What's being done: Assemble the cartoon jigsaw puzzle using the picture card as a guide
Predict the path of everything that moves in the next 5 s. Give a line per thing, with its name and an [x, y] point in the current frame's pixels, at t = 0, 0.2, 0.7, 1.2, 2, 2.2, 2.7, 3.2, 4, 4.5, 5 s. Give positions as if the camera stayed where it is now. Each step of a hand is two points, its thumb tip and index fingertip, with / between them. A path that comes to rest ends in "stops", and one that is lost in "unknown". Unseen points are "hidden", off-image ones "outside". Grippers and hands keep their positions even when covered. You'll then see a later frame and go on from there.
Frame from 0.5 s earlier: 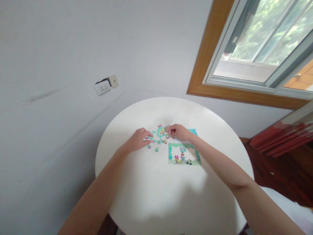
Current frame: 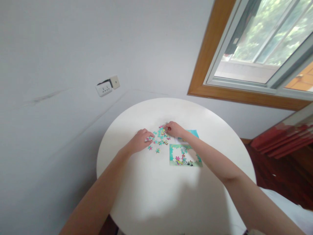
left hand: [151, 141]/[154, 138] [151, 141]/[154, 137] [151, 140]/[154, 138] [148, 140]/[154, 138] [154, 139]/[160, 137] [152, 139]/[158, 136] [158, 142]/[163, 140] [153, 136]/[157, 134] stops
right hand: [167, 131]/[164, 130] [168, 132]/[164, 131] [163, 128]/[160, 127] [164, 130]/[164, 130] [172, 135]/[167, 135] [171, 136]/[166, 134] [173, 139]/[168, 140] [166, 147]/[165, 142] [162, 142]/[158, 143] [162, 147]/[159, 143] [164, 143]/[162, 142]

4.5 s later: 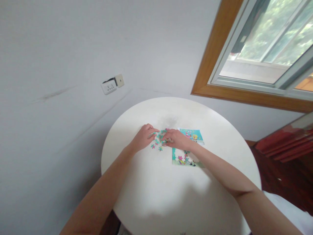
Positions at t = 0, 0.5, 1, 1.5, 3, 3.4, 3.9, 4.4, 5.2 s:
teal patterned jigsaw piece: hidden hidden [164, 139] [181, 139] [191, 150] stops
left hand: [155, 134]/[159, 132] [156, 135]/[160, 132] [156, 135]/[160, 132] [157, 136]/[162, 134] [179, 160]/[187, 159] stops
right hand: [164, 146]/[162, 142] [167, 142]/[165, 141] [166, 144]/[165, 141] [182, 141]/[177, 140] [190, 149]/[190, 152] [190, 153]/[191, 157] [190, 154]/[190, 158] [189, 155]/[188, 157] [192, 151]/[190, 153]

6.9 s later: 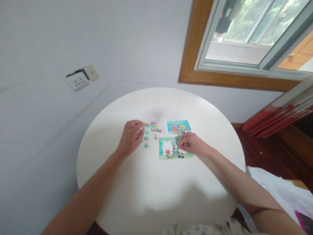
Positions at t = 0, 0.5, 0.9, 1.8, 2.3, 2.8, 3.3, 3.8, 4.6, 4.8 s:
pink and dark jigsaw piece: [160, 131] [160, 131] [160, 131] [158, 131] [159, 130] [161, 131] [167, 142] [171, 150] [162, 133] [162, 133]
teal patterned jigsaw piece: [178, 146] [178, 141] [171, 130] hidden hidden hidden hidden hidden hidden hidden
left hand: [144, 129]/[148, 126] [140, 128]/[146, 125] [143, 131]/[149, 128] [143, 132]/[149, 128] [143, 132]/[150, 129] [144, 132]/[150, 129] [144, 132]/[150, 129] [145, 133]/[150, 130] [135, 127]/[141, 123] [131, 125]/[137, 122]
right hand: [180, 147]/[179, 148] [180, 142]/[179, 144] [175, 134]/[170, 134] [161, 130]/[159, 130] [160, 132]/[158, 132] [164, 130]/[161, 132] [167, 141]/[167, 142] [172, 149]/[172, 150] [165, 132]/[163, 133] [163, 131]/[162, 132]

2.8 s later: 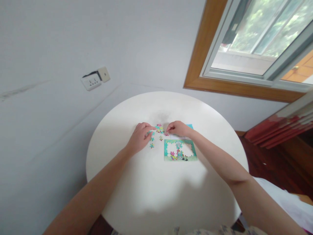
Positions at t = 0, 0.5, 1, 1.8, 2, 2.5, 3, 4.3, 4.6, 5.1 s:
pink and dark jigsaw piece: [167, 133] [172, 144] [176, 152] [168, 135] stops
pink and teal jigsaw piece: [143, 136] [143, 136] [143, 136] [143, 136] [143, 136] [143, 136] [144, 136] [179, 143] [177, 145] [176, 146]
left hand: [151, 132]/[156, 130] [151, 132]/[156, 130] [152, 133]/[157, 131] [143, 127]/[148, 124] [139, 125]/[145, 122] [136, 123]/[141, 120] [136, 123]/[141, 120] [164, 145]/[170, 144] [172, 152]/[174, 149] [170, 144]/[171, 146]
right hand: [169, 132]/[166, 133] [172, 143]/[172, 144] [177, 151]/[177, 152] [170, 134]/[169, 135] [169, 133]/[168, 134] [150, 136]/[145, 136] [146, 135]/[143, 135] [179, 145]/[178, 144] [178, 146]/[178, 145] [177, 146]/[176, 148]

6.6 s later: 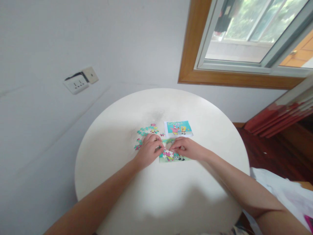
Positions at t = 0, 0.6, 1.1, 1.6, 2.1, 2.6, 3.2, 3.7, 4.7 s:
pink and teal jigsaw piece: [168, 151] [170, 147] [173, 139] [173, 140] [173, 142] [171, 142] [168, 151] stops
left hand: [164, 148]/[163, 149] [164, 147]/[164, 148] [165, 147]/[163, 149] [164, 148]/[163, 149] [164, 146]/[163, 147] [166, 146]/[166, 147] [161, 139]/[162, 138] [145, 131]/[146, 127] [133, 126]/[135, 122]
right hand: [174, 150]/[169, 153] [175, 147]/[170, 150] [179, 140]/[173, 140] [179, 141]/[172, 142] [178, 142]/[172, 142] [177, 143]/[172, 143] [177, 146]/[169, 147] [176, 150]/[168, 154] [174, 144]/[165, 145]

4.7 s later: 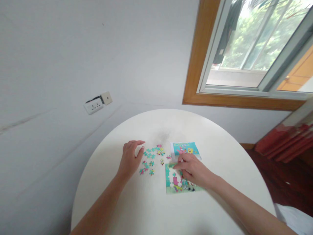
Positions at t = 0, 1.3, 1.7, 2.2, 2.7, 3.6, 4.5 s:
bright pink jigsaw piece: [159, 146] [169, 143] [179, 176] [179, 182] stops
left hand: [142, 147]/[144, 144] [151, 154]/[154, 149] [170, 180]/[173, 176] [176, 189]/[177, 182] [173, 187]/[175, 181] [158, 161]/[160, 159] [142, 149]/[144, 147]
right hand: [183, 170]/[173, 170] [171, 144]/[167, 144] [184, 177]/[180, 177] [181, 180]/[178, 184] [184, 178]/[181, 180] [186, 179]/[181, 183] [185, 177]/[181, 182]

